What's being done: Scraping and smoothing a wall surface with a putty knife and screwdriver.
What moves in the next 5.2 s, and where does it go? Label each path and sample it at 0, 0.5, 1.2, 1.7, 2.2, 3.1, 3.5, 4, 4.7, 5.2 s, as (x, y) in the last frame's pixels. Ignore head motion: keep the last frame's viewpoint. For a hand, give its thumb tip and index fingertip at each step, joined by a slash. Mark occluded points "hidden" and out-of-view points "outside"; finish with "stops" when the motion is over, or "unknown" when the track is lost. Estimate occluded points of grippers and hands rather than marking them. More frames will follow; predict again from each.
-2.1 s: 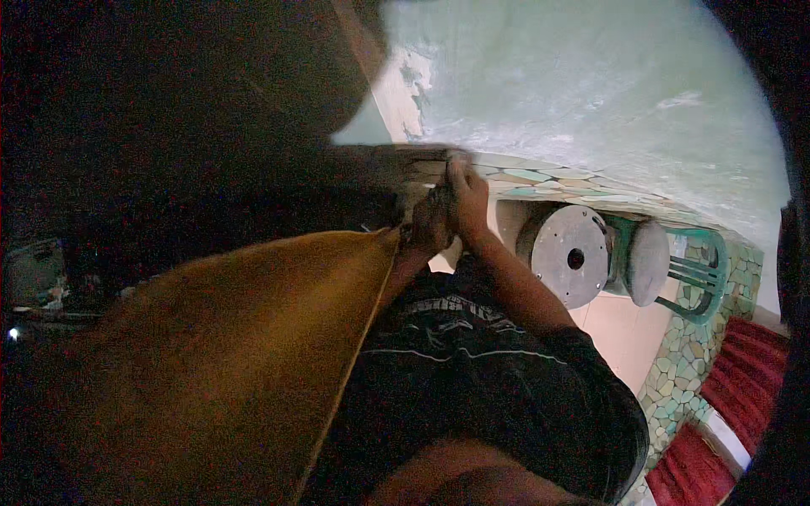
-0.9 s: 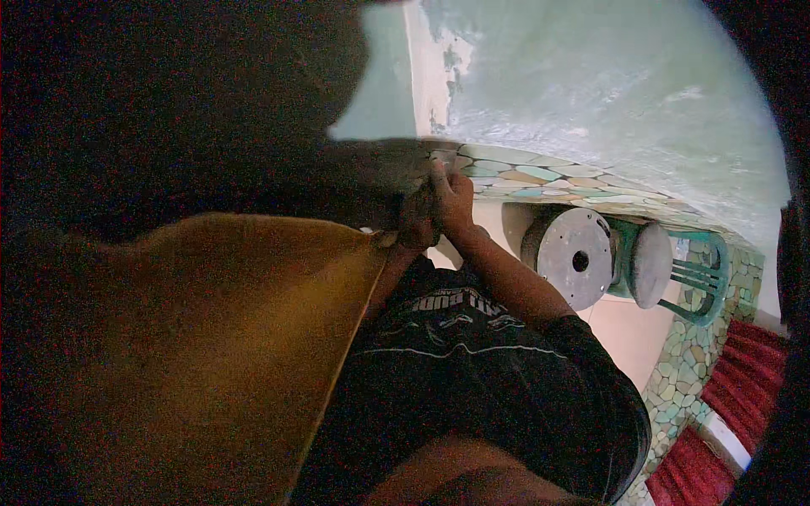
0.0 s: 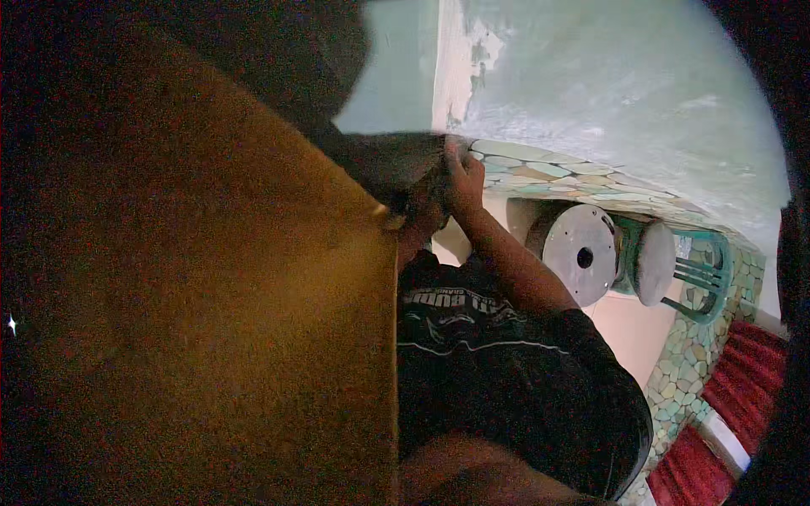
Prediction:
metal putty knife: (449, 157) (450, 164) (447, 168) (453, 145) (460, 145) (459, 132) (461, 129) (460, 145) stops
right hand: (444, 153)/(442, 166) (448, 155)/(443, 160) (445, 154)/(439, 168) (449, 139)/(446, 155) (452, 135)/(444, 152) (456, 128)/(444, 143) (459, 128)/(447, 149) (456, 138)/(446, 154) (454, 145)/(450, 168) (458, 145)/(451, 164)

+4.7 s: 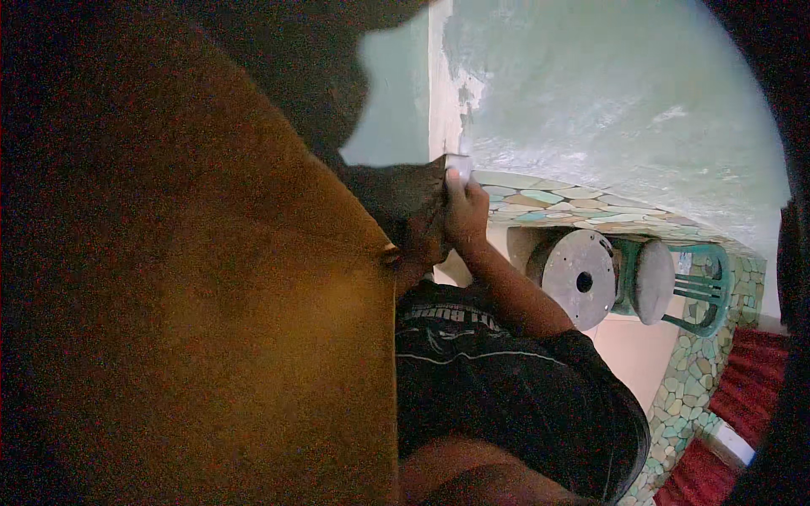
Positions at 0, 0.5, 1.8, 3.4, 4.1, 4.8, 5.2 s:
metal putty knife: (456, 176) (459, 179) (445, 183) (476, 197) (436, 196) (394, 192) (387, 179)
beige sandpaper roll: hidden hidden hidden hidden (450, 220) (457, 192) (453, 171)
right hand: (451, 174)/(448, 196) (455, 174)/(448, 192) (441, 174)/(435, 190) (481, 179)/(464, 190) (464, 204)/(463, 192) (472, 196)/(469, 185) (479, 180)/(470, 171)

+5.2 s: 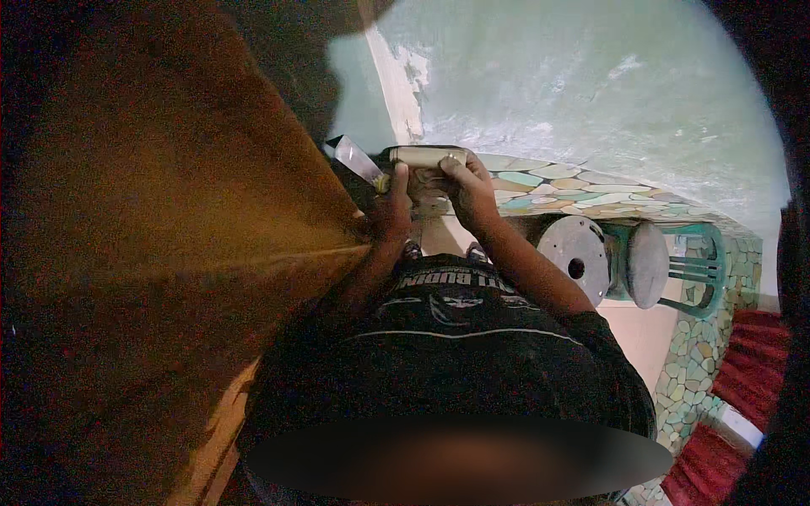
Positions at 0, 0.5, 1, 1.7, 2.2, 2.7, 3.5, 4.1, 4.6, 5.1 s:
metal putty knife: (366, 170) (370, 166) (356, 177) (344, 187) (331, 167) (336, 170) (332, 170) (334, 170) (336, 166) (326, 169)
beige sandpaper roll: (428, 157) (429, 153) (483, 161) (450, 156) (441, 158) (465, 164) (497, 164) (510, 166) (531, 166) (554, 168)
left hand: (399, 173)/(410, 182) (400, 168)/(409, 162) (366, 184)/(377, 182) (356, 175)/(354, 164) (339, 148)/(364, 145) (337, 152)/(361, 148) (340, 156)/(353, 148) (338, 158)/(354, 153) (334, 151)/(354, 151) (333, 155)/(345, 151)
right hand: (451, 162)/(442, 155) (435, 150)/(427, 155) (477, 159)/(472, 175) (458, 156)/(455, 168) (442, 168)/(443, 164) (466, 185)/(468, 160) (502, 161)/(487, 171) (512, 161)/(501, 174) (531, 163)/(523, 176) (556, 162)/(541, 179)

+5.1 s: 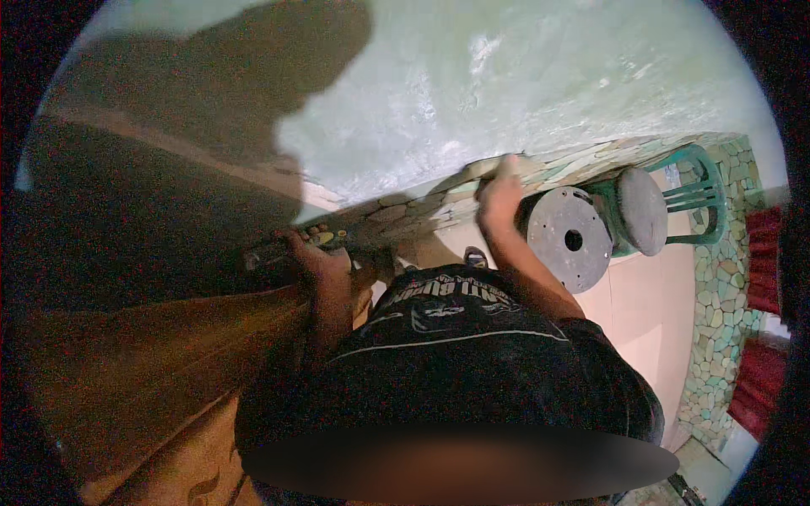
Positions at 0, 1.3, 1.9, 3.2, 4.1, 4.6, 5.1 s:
metal putty knife: (289, 247) (286, 248) (286, 247) (312, 246) (339, 216) (405, 226) (488, 182)
beige sandpaper roll: (497, 166) (534, 152) (578, 149) (560, 146) (599, 140) (535, 201) (506, 226)
left hand: (290, 232)/(300, 223) (284, 234)/(300, 226) (285, 231)/(302, 220) (306, 230)/(321, 212) (350, 193)/(361, 188) (425, 246)/(428, 234) (480, 215)/(498, 215)
right hand: (495, 160)/(489, 181) (539, 144)/(526, 157) (589, 143)/(568, 150) (578, 137)/(563, 154) (612, 133)/(595, 143) (532, 215)/(534, 198) (518, 238)/(524, 217)

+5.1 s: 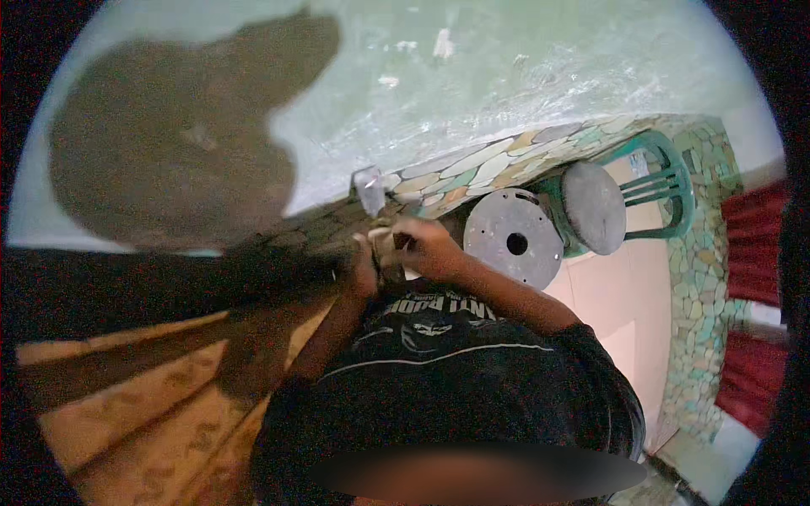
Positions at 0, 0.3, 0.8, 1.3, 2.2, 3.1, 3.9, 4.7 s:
metal putty knife: (372, 201) (429, 191) (466, 194) (437, 192) (435, 192) (432, 196) (432, 191) (433, 176)
beige sandpaper roll: (385, 245) (425, 221) (424, 239) hidden hidden hidden hidden hidden
left hand: (361, 235)/(387, 232) (448, 226)/(433, 214) (452, 234)/(437, 230) (416, 223)/(415, 218) (435, 214)/(429, 200) (430, 212)/(428, 207) (434, 210)/(425, 198) (429, 205)/(420, 199)
right hand: (389, 258)/(394, 236) (457, 224)/(458, 221) (468, 198)/(458, 206) (440, 195)/(430, 204) (436, 188)/(434, 206) (432, 194)/(429, 210) (431, 187)/(425, 199) (433, 182)/(429, 198)

